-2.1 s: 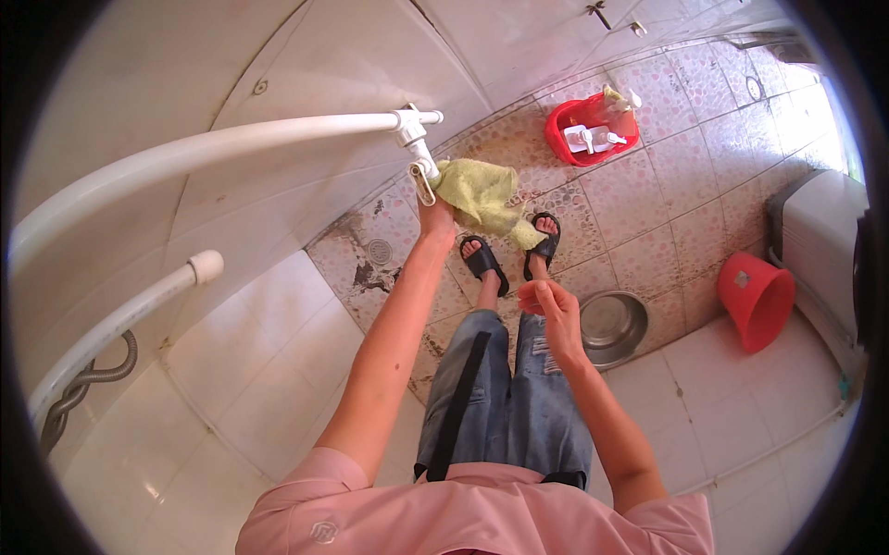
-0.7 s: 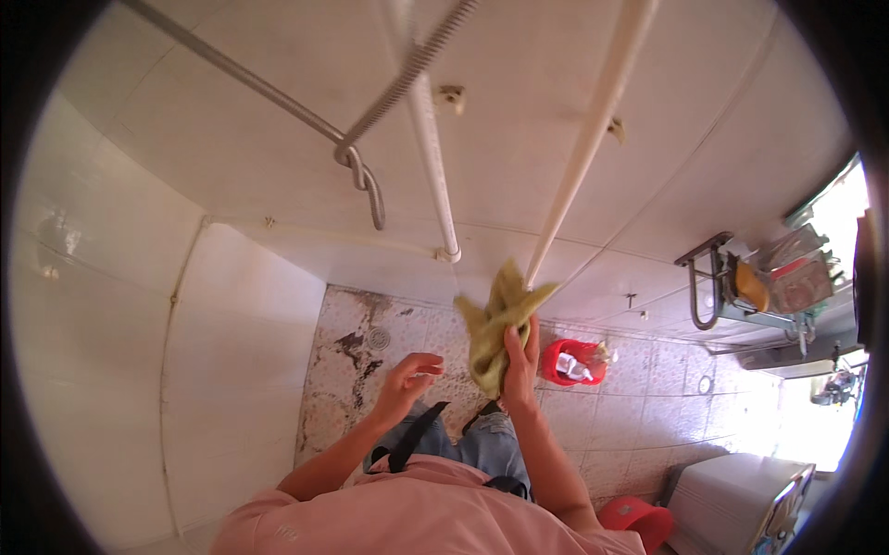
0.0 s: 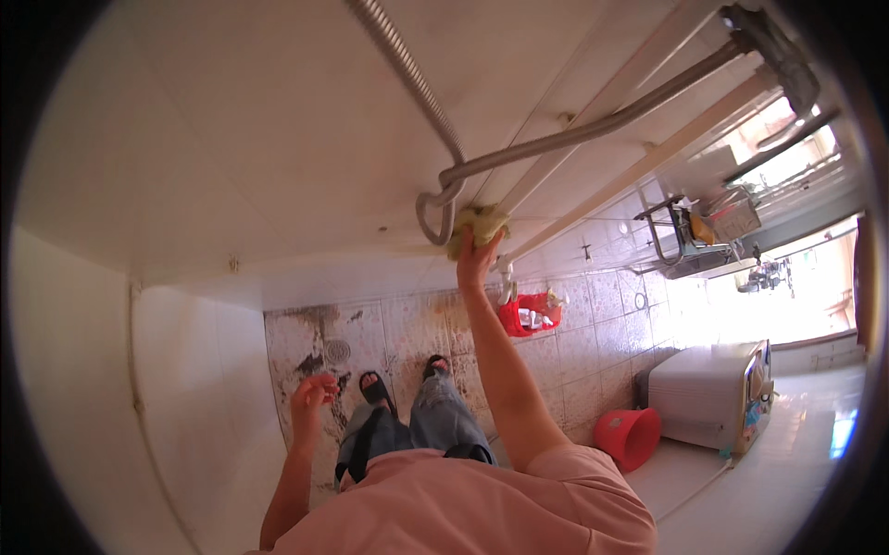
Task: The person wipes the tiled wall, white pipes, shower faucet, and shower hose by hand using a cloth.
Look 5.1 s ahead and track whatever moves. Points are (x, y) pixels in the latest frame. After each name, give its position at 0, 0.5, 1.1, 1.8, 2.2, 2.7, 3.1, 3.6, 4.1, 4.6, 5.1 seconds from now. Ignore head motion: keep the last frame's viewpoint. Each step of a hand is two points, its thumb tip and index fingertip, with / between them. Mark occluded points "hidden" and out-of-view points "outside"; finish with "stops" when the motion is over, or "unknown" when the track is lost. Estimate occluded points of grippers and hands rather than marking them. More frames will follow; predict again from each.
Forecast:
yellow-green cloth: (478, 225) (479, 246) hidden hidden hidden hidden (607, 83) (650, 264) (607, 74) (471, 238) (419, 261)
metal shower hose: (451, 178) (451, 178) (451, 178) (451, 178) (451, 178) (451, 178) (451, 178) (478, 156) (362, 4) (394, 138) (433, 189)
left hand: (321, 388)/(330, 382) (344, 324)/(355, 318) (415, 272)/(430, 273) (336, 242)/(350, 242) (314, 263)/(328, 264) (328, 299)/(343, 303) (327, 317)/(341, 319) (492, 234)/(520, 191) (426, 69)/(478, 6) (405, 177)/(435, 162) (329, 314)/(348, 302)
right hand: (468, 236)/(492, 228) (496, 255)/(500, 236) unknown

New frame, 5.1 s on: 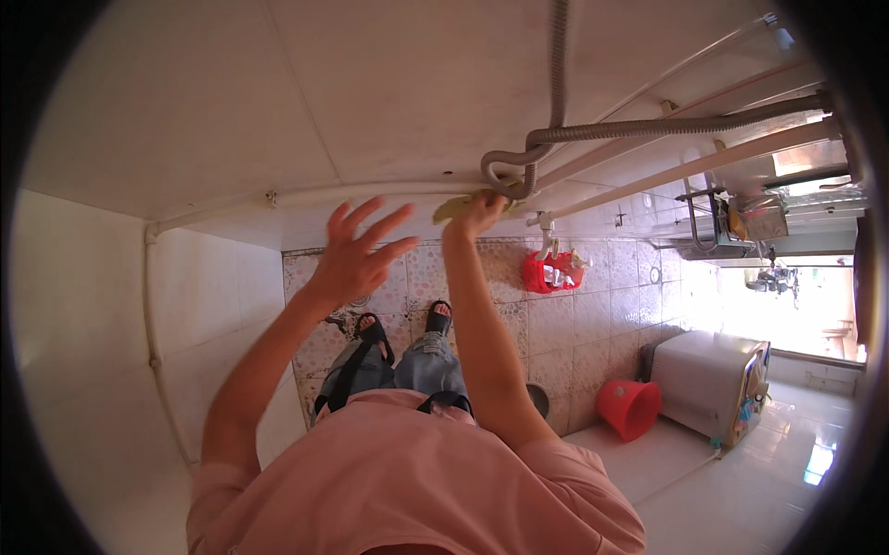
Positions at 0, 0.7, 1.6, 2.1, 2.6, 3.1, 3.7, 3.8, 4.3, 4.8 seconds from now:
yellow-green cloth: (469, 205) (308, 205) (312, 232) (443, 198) (328, 206) (201, 252) (256, 209) (251, 210) (220, 185) (273, 213)
left hand: (385, 257)/(411, 246) (279, 347)/(275, 332) (351, 264)/(351, 252) (493, 204)/(468, 215) (343, 204)/(359, 181) (183, 244)/(183, 234) (258, 219)/(266, 203) (249, 221)/(260, 204) (196, 182)/(203, 177) (271, 222)/(278, 201)
right hand: (485, 191)/(493, 181) (301, 205)/(324, 190) (479, 222)/(479, 192) (503, 214)/(507, 204) (503, 207)/(504, 191) (512, 208)/(511, 192) stops

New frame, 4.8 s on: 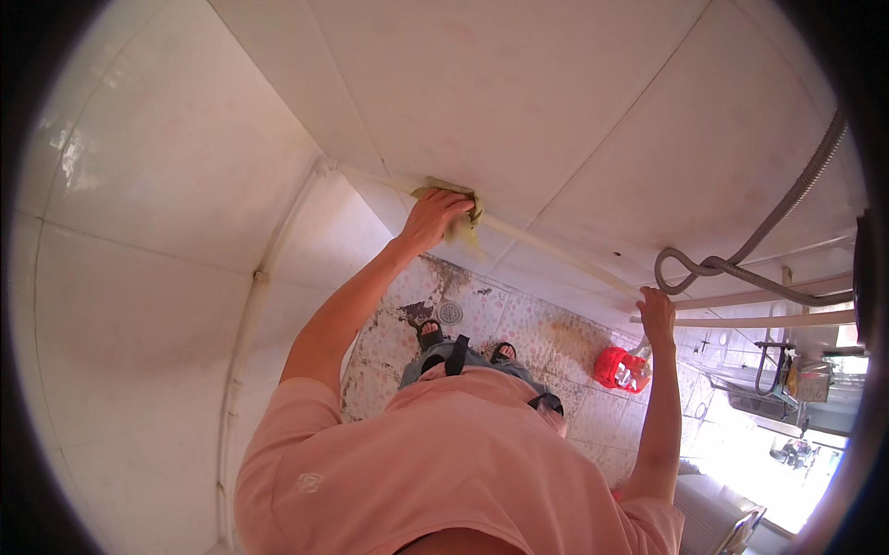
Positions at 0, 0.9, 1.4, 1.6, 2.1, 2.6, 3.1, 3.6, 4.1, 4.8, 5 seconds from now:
yellow-green cloth: (457, 211) (460, 217) (351, 177) (448, 211) (536, 256) (339, 182) (430, 210) (338, 159) (353, 185) (402, 264) (342, 165)
left hand: (451, 218)/(468, 204) (466, 222)/(475, 206) (356, 176)/(366, 164) (468, 223)/(479, 208) (562, 270)/(576, 258) (331, 169)/(343, 152) (413, 210)/(429, 189) (457, 208)/(463, 202) (339, 188)/(336, 176) (379, 284)/(396, 280) (352, 253)/(373, 251)
right hand: (640, 305)/(644, 291) (640, 305)/(644, 290) (642, 307)/(646, 290) (640, 307)/(644, 291) (640, 308)/(643, 293) (640, 305)/(644, 289) (565, 269)/(571, 254) (502, 223)/(505, 222) (503, 234)/(509, 230) (412, 240)/(410, 235) (343, 174)/(343, 149)

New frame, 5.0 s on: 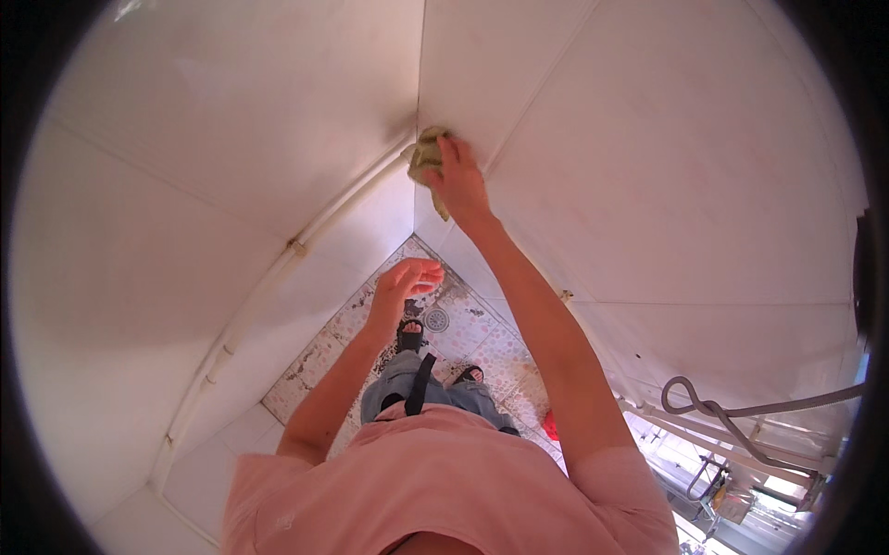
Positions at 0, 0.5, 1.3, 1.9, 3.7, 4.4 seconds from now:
yellow-green cloth: (429, 162) (443, 190) (533, 303) (607, 364) (406, 154) (419, 160)
left hand: (414, 268)/(431, 271) (413, 250)/(424, 250) (487, 251)/(491, 244) (497, 225)/(493, 228) (283, 284)/(290, 270) (282, 277)/(296, 264)
right hand: (427, 172)/(438, 145) (449, 202)/(454, 190) (545, 327)/(549, 310) (616, 367)/(614, 357) (409, 165)/(417, 153) (417, 154)/(430, 151)

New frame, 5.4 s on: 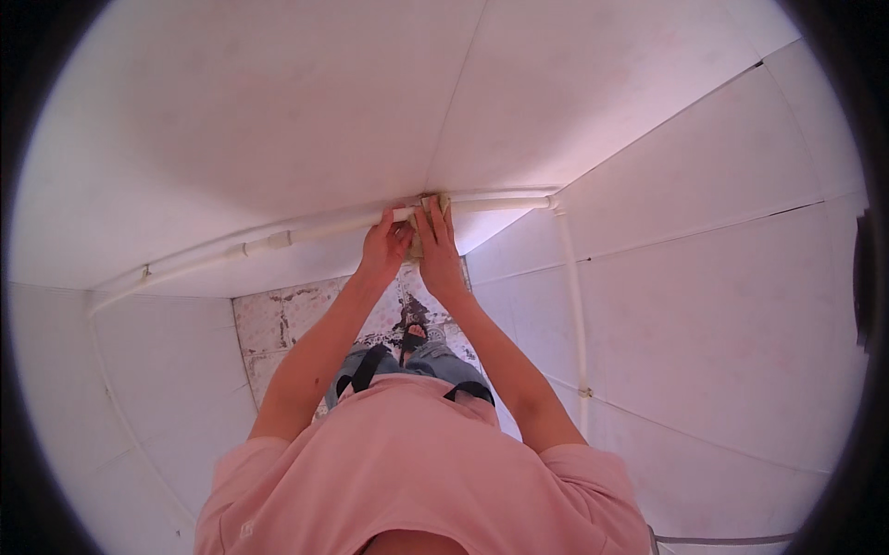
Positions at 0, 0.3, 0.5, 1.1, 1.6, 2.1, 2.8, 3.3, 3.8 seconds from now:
yellow-green cloth: (429, 222) (545, 227) (509, 232) (432, 241) (429, 290) (431, 214) (431, 225) (437, 250) (412, 239)
left hand: (389, 209)/(405, 209) (391, 207)/(408, 208) (392, 209)/(406, 210) (396, 210)/(404, 214) (411, 273)/(412, 277) (429, 223)/(424, 202) (416, 230)/(420, 216) (427, 260)/(426, 244) (394, 250)/(384, 238)
right hand: (445, 235)/(441, 206) (533, 232)/(548, 209) (551, 220)/(541, 205) (443, 211)/(434, 216) (433, 302)/(444, 281) (448, 215)/(457, 204) (445, 228)/(446, 214) (449, 256)/(449, 244) (458, 243)/(457, 223)

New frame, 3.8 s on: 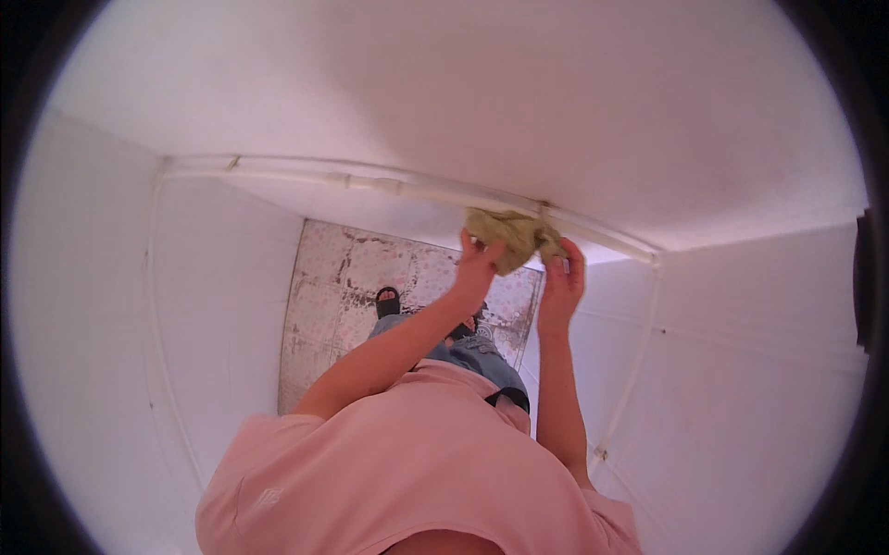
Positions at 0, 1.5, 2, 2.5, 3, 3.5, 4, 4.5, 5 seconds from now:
yellow-green cloth: (511, 237) (387, 190) (404, 185) (412, 182) (391, 208) (388, 187) (277, 185) (351, 191) (295, 184)
left hand: (490, 241)/(483, 225) (417, 202)/(418, 174) (415, 204)/(416, 178) (413, 193)/(417, 179) (381, 204)/(397, 193) (363, 193)/(369, 171) (268, 194)/(277, 181) (346, 199)/(346, 188) (276, 174)/(283, 171)
right hand: (553, 259)/(559, 240) (522, 257)/(516, 252) (516, 263)/(511, 259) (472, 245)/(469, 239) (445, 285)/(443, 277) (470, 263)/(467, 256) (437, 227)/(432, 222) (387, 213)/(383, 208) (436, 228)/(436, 226)

